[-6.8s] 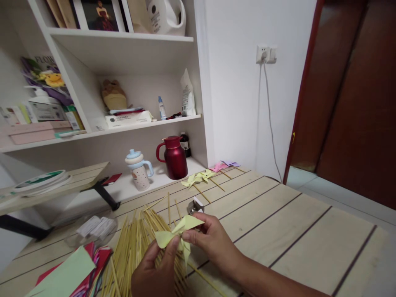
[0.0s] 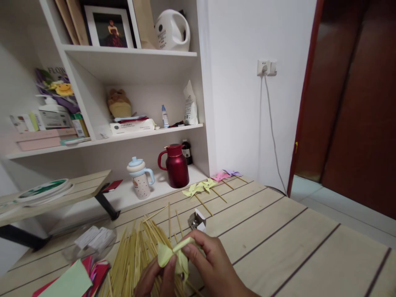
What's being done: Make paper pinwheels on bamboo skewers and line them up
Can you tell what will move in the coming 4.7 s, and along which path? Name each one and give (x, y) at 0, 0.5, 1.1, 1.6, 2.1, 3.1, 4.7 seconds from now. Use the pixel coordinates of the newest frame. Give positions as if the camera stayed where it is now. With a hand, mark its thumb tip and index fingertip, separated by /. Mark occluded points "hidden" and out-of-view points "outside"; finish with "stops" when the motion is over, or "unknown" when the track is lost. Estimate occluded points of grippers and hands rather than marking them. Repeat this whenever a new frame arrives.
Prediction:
yellow paper pinwheel: (175, 254) (166, 247) (167, 249) (176, 250) (181, 252) (185, 252) (177, 252)
right hand: (183, 245)/(186, 260) (198, 224)/(194, 219) (197, 221)/(193, 217) (181, 257)/(180, 237) (184, 255)/(188, 251) (189, 258)/(189, 255) (183, 257)/(183, 233)

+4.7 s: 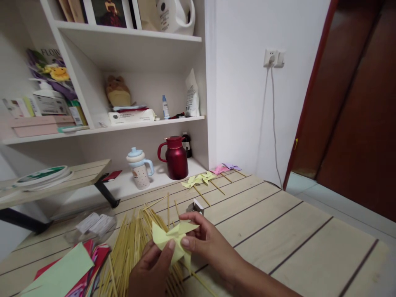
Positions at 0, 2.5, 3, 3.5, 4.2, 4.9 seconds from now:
yellow paper pinwheel: (176, 238) (180, 243) (169, 236) (161, 235) (159, 234) (162, 233)
small white box of thumbtacks: (196, 208) (196, 208) (195, 215) (193, 213) (193, 216) (191, 213)
left hand: (176, 241)/(175, 245) (177, 248)/(173, 249) (165, 240)/(160, 243) (159, 238)/(155, 241) (157, 238)/(151, 242) (159, 237)/(156, 242)
right hand: (182, 242)/(181, 220) (191, 224)/(190, 213) (194, 203)/(194, 202) (210, 220)/(194, 200) (206, 224)/(194, 194) (197, 215)/(197, 222)

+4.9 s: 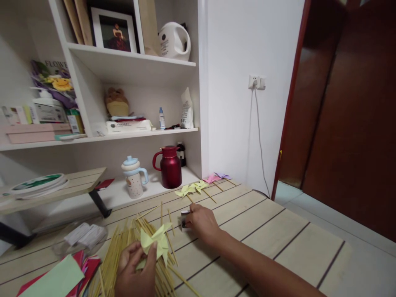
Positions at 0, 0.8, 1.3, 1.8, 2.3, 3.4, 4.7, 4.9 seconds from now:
yellow paper pinwheel: (157, 240) (160, 240) (163, 242) (155, 240) (156, 241) (159, 243) (165, 245) (168, 246)
left hand: (154, 243)/(150, 249) (158, 244)/(154, 250) (158, 244)/(158, 248) (156, 245)/(152, 248) (156, 244)/(152, 246) (159, 245)/(160, 251) (166, 247)/(163, 251) (169, 248)/(165, 255)
right hand: (190, 223)/(190, 230) (192, 214)/(190, 218) (185, 233)/(181, 236) (181, 272)/(180, 268) (189, 272)/(187, 272) (185, 248)/(185, 247) (165, 251)/(167, 244) (168, 248)/(172, 245)

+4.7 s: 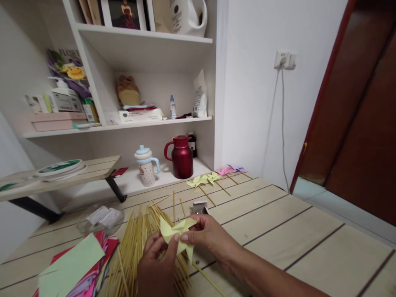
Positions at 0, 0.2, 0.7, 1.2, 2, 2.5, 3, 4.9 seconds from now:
yellow paper pinwheel: (179, 233) (182, 235) (182, 232) (185, 231) (182, 233) (180, 234) (164, 225) (165, 226)
left hand: (181, 235)/(178, 239) (184, 237)/(179, 243) (175, 229)/(176, 234) unknown
right hand: (180, 240)/(181, 232) (183, 236)/(186, 234) (186, 233)/(186, 231) (186, 230)/(187, 228) (185, 235)/(187, 229) (183, 235)/(184, 226) (199, 230)/(201, 229) (199, 257)/(193, 262)

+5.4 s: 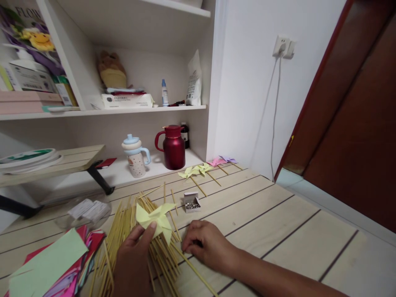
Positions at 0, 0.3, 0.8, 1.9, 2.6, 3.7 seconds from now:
yellow paper pinwheel: (156, 219) (156, 219) (159, 220) (163, 222) (166, 221) (166, 222)
silver thumbtack: (183, 252) (183, 254) hidden (168, 228) (170, 225) (170, 225)
left hand: (156, 224)/(155, 225) (157, 224)/(156, 225) (160, 223)/(160, 228) (163, 224)/(159, 228) (165, 229)/(161, 232) (163, 231)/(158, 232)
right hand: (187, 248)/(182, 252) (185, 255)/(182, 255) (185, 238)/(183, 242) (171, 228)/(172, 231) (174, 226)/(175, 229) (173, 225)/(173, 228)

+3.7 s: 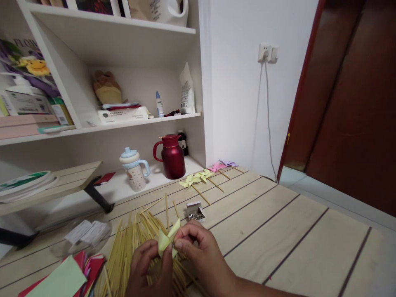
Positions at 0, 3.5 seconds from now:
yellow paper pinwheel: (170, 239) (177, 236)

